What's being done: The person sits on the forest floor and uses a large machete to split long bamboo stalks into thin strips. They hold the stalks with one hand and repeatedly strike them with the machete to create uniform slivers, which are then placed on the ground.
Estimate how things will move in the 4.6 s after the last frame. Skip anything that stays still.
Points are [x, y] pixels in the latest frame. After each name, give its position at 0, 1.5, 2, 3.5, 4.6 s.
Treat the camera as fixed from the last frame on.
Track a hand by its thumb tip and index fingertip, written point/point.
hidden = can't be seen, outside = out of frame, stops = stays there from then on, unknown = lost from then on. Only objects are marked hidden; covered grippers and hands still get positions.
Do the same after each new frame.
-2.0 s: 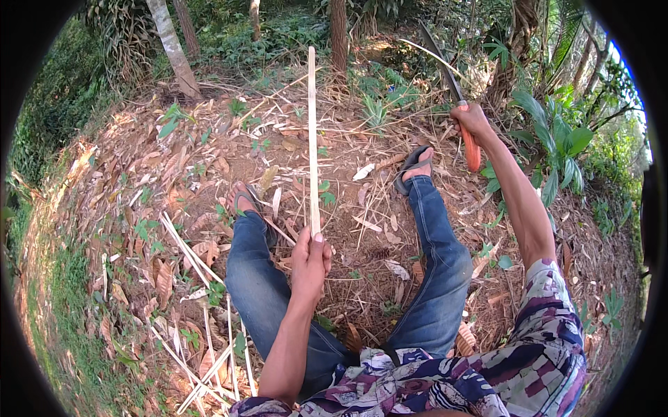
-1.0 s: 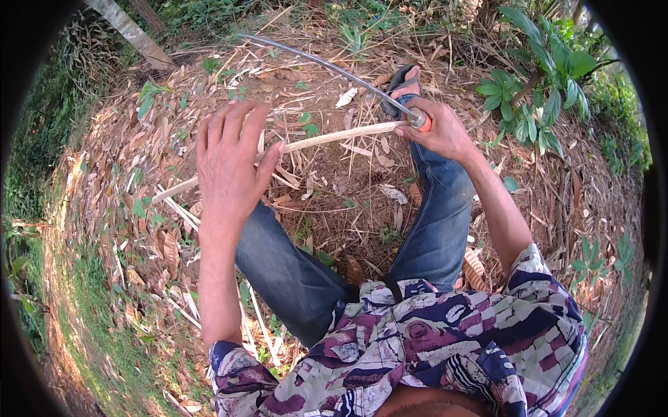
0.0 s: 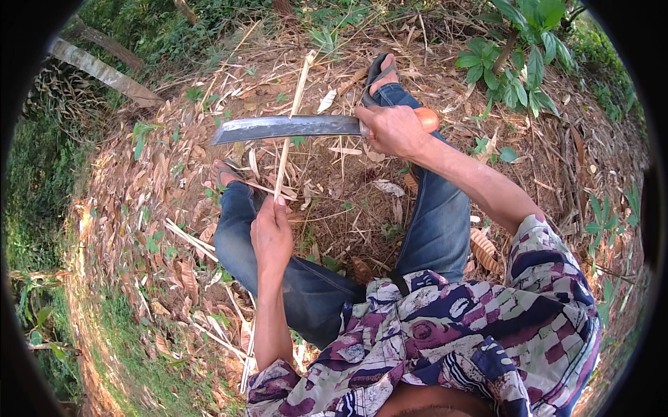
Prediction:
machete with orange handle: [318, 126] [311, 124] [308, 170] [354, 62] [336, 98]
pale bamboo strip: [289, 136] [295, 206] [298, 204] [328, 164] [300, 167]
left hand: [279, 199]/[281, 210] [289, 233]/[301, 245] [293, 224]/[305, 237] [326, 247]/[335, 262] [302, 252]/[318, 263]
right hand: [370, 131]/[365, 117] [372, 147]/[366, 134] [367, 155]/[357, 144] [333, 84]/[341, 79] [394, 126]/[390, 114]

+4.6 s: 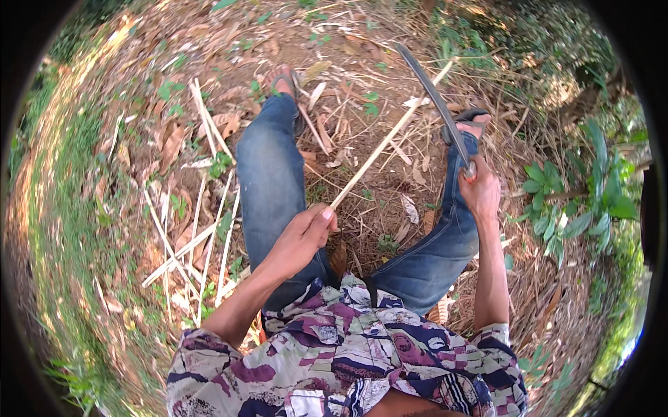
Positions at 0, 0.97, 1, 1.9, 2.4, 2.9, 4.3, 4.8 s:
machete with orange handle: [444, 113] [447, 174] [449, 176] [452, 188] [454, 195] [454, 193] [493, 73] [513, 81]
pale bamboo strip: [388, 139] hidden hidden [222, 103] stops
bamboo strip with knotted end: [167, 246] [167, 246] [167, 246] [149, 256] [120, 163] [180, 156] [408, 130] [413, 122]
left hand: [330, 209]/[334, 229] [197, 175]/[195, 171] [194, 187]/[193, 182] [140, 246]/[141, 245] [107, 158]/[110, 143] [223, 195]/[223, 191] [398, 140]/[395, 157] [400, 138]/[398, 153]
right hand: [465, 173]/[471, 162] [431, 204]/[435, 207] [432, 204]/[436, 207] [437, 209]/[436, 212] [439, 210]/[437, 213] [436, 211]/[436, 213] [508, 128]/[513, 119] [515, 132]/[520, 125]

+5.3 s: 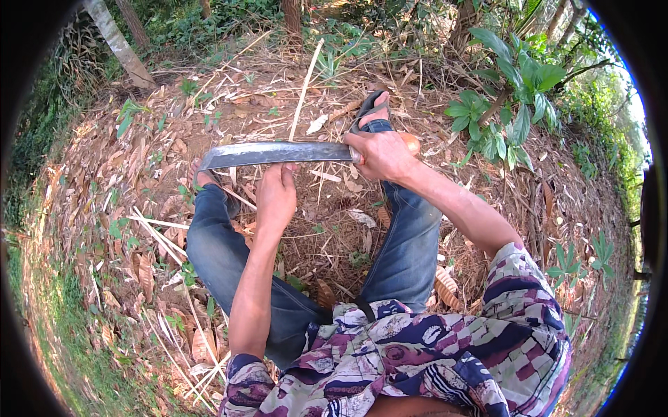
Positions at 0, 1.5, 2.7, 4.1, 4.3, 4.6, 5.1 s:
machete with orange handle: [308, 152] [330, 146] [328, 133] [384, 130] [334, 136] [329, 115] [307, 140]
bamboo strip with knotted end: [293, 130] [279, 148] [275, 147] [270, 109] [280, 113] [292, 92] [301, 118]
left hand: [284, 167]/[290, 167] [294, 163]/[306, 159] [280, 150]/[272, 154] [271, 121]/[283, 120] [282, 127]/[292, 125] [304, 146]/[309, 149] [292, 144]/[300, 148]
right hand: [360, 157]/[353, 144] [337, 208]/[341, 198] [371, 165]/[374, 154] [370, 164]/[374, 164] [322, 182]/[329, 180] [310, 167]/[317, 161] [361, 158]/[357, 145]

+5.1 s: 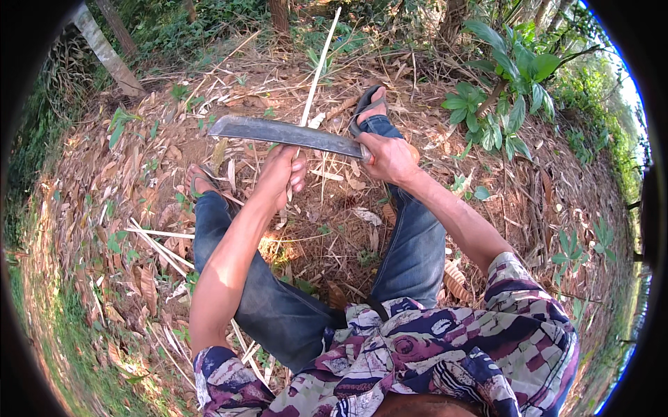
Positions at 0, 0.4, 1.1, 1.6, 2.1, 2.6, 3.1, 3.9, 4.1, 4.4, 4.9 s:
machete with orange handle: [311, 139] [323, 125] [411, 62] [354, 121] [400, 100] [440, 108] [351, 142] [309, 205] [295, 219] [306, 227] [300, 229]
bamboo strip with knotted end: [305, 117] [306, 111] [303, 113] [333, 127] [343, 132] [278, 104] [269, 100] [227, 181] [247, 182] [254, 194] [242, 199]
left hand: [296, 144]/[305, 148] [296, 139]/[305, 147] [282, 155]/[293, 165] [309, 161]/[318, 172] [307, 176]/[315, 191] [283, 155]/[294, 156] [313, 160]/[306, 146] [160, 167]/[195, 169] [188, 160]/[221, 164] [197, 188]/[228, 193] [183, 197]/[218, 196]
right hand: [366, 156]/[362, 143] [379, 128]/[369, 116] [447, 96]/[447, 91] [404, 134]/[401, 123] [449, 132]/[447, 124] [433, 148]/[436, 146] [338, 191]/[345, 188] [330, 244]/[338, 234] [316, 249]/[330, 255] [320, 246]/[333, 263] [318, 252]/[333, 264]

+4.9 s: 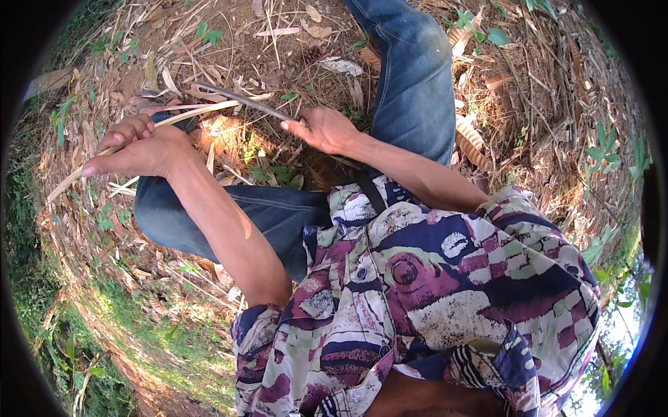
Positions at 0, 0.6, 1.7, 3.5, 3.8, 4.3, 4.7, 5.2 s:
machete with orange handle: [256, 105] [250, 103] [253, 96] [301, 82] stops
bamboo strip with knotted end: [146, 128] [153, 126] [147, 119] hidden [173, 267] [124, 254] [140, 197] [137, 194]
left hand: [82, 187]/[121, 145] [87, 191]/[116, 137] [93, 151]/[118, 127] [99, 334]/[114, 327] [167, 275]/[177, 274] [143, 229]/[141, 216] [153, 221]/[145, 216] [236, 274]/[238, 277]
right hand: [284, 127]/[311, 133] [285, 124]/[309, 126] [284, 118]/[311, 125] [308, 93]/[326, 104] stops

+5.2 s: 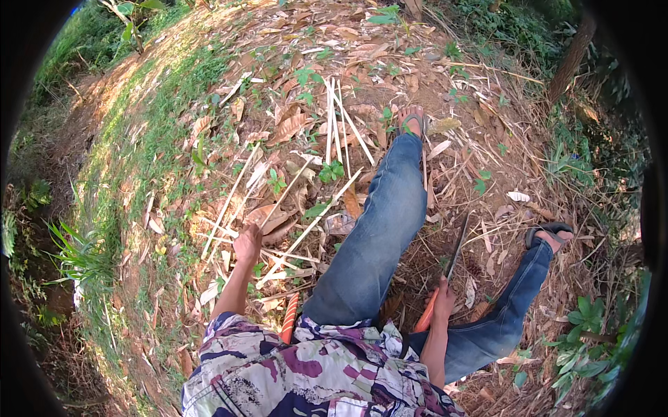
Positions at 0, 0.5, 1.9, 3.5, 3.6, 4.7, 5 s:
machete with orange handle: [451, 266] [522, 241] [542, 197] [493, 244] [496, 244] [485, 240] [511, 216]
thin flat bamboo strip: [266, 219] [290, 127] [449, 237] [468, 263] [469, 264] [448, 238] [436, 231]
left hand: [256, 230]/[252, 232] [304, 126]/[325, 128] [423, 237]/[424, 248] [430, 266]/[430, 274] [428, 267]/[429, 275] [403, 257]/[406, 255] [392, 256]/[398, 255]
right hand: [445, 276]/[435, 289] [484, 269]/[488, 274] [542, 266]/[554, 258] [520, 287]/[531, 278] [522, 286]/[533, 278] [506, 289]/[520, 281] [527, 275]/[538, 270]

